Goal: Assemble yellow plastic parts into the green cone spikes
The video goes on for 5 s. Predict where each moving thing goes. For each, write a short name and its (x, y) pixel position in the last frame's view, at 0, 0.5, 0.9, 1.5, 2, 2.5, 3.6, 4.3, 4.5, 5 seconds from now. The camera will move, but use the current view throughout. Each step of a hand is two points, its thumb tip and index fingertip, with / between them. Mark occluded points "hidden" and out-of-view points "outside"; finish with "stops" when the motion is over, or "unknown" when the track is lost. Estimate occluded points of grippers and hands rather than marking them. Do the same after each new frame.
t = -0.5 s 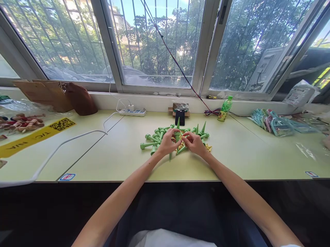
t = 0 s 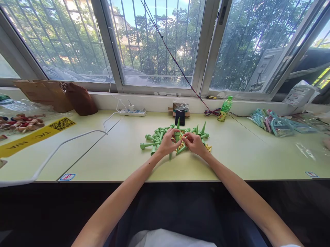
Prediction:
right hand: (182, 138)/(182, 139) (182, 138)/(183, 139) (183, 136)/(186, 143) (183, 137)/(184, 141) (183, 136)/(185, 142) stops

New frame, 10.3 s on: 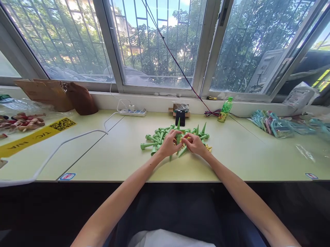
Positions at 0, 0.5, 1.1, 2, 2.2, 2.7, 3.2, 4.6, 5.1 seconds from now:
green plastic cone spike: (178, 138) (179, 138) (179, 138) (178, 137) (178, 137) (179, 138) (176, 134) (163, 124) (147, 125)
small yellow plastic part: (182, 139) (182, 139) (182, 140) (182, 140) (182, 140) (182, 140) hidden hidden (152, 128)
left hand: (182, 142)/(183, 135) (182, 142)/(183, 135) (182, 142)/(183, 135) (183, 140)/(182, 134) (183, 142)/(182, 135) (182, 142)/(183, 135) (182, 137)/(178, 131) (164, 128)/(162, 127) (151, 129)/(149, 129)
right hand: (182, 138)/(185, 142) (182, 138)/(185, 143) (183, 137)/(187, 144) (183, 138)/(186, 144) (183, 138)/(187, 144) (183, 137)/(187, 145) (184, 137)/(184, 135) (184, 136)/(184, 133) (184, 136)/(182, 137)

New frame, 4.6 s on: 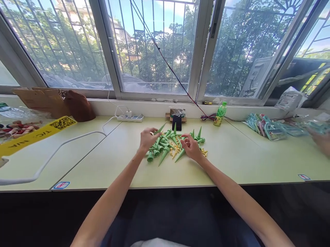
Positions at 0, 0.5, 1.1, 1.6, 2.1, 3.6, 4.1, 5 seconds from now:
green plastic cone spike: (160, 129) (145, 131) (148, 133) stops
green plastic cone spike: hidden hidden hidden (154, 144) (152, 144) (175, 143) (175, 142) (173, 139)
left hand: (162, 133)/(160, 132) (149, 135)/(146, 134) (150, 135)/(148, 133) (158, 146)/(157, 149) (158, 146)/(156, 148) (176, 135)/(172, 136) (178, 137)/(175, 140) (178, 136)/(177, 140)
right hand: (181, 141)/(181, 138) (181, 141)/(179, 142) (180, 141)/(181, 148) (181, 142)/(182, 149) (181, 142)/(182, 150) (175, 150)/(176, 146) (177, 148)/(176, 143) (179, 146)/(176, 141)

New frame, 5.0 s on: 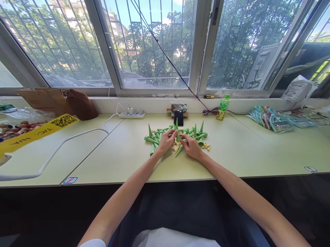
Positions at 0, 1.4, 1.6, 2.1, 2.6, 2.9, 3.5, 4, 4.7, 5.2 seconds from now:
green plastic cone spike: (174, 134) (169, 127) (169, 127) (170, 127) (170, 127) (171, 127) (171, 127) (172, 127) stops
small yellow plastic part: hidden hidden hidden hidden (175, 152) (175, 152) (181, 136) (182, 136) stops
left hand: (179, 131)/(179, 135) (175, 127)/(170, 133) (175, 128)/(171, 134) (175, 127)/(170, 134) (176, 128)/(171, 134) (176, 128)/(171, 134) (176, 128)/(171, 134) (177, 129)/(172, 135) stops
right hand: (181, 141)/(177, 136) (177, 152)/(177, 149) (177, 151)/(177, 149) (179, 151)/(179, 150) (176, 153)/(178, 151) (176, 152)/(178, 152) (182, 137)/(184, 138) (182, 137)/(186, 137) (183, 135)/(185, 137) (183, 135)/(185, 135)

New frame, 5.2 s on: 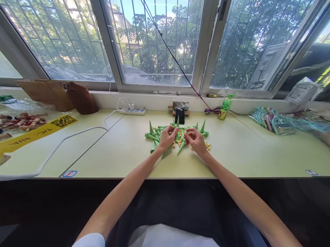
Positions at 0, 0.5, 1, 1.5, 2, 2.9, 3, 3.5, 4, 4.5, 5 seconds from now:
green plastic cone spike: (175, 127) (176, 127) (176, 128) (178, 130) (179, 131) (181, 132) (182, 132) stops
left hand: (180, 128)/(175, 133) (180, 128)/(175, 134) (180, 129)/(176, 134) (183, 132)/(177, 136) (183, 132)/(177, 136) (183, 134)/(180, 138) (184, 134)/(181, 136) (184, 130)/(182, 134) (183, 131)/(185, 135) (187, 137)/(185, 133) (187, 140)/(184, 132)

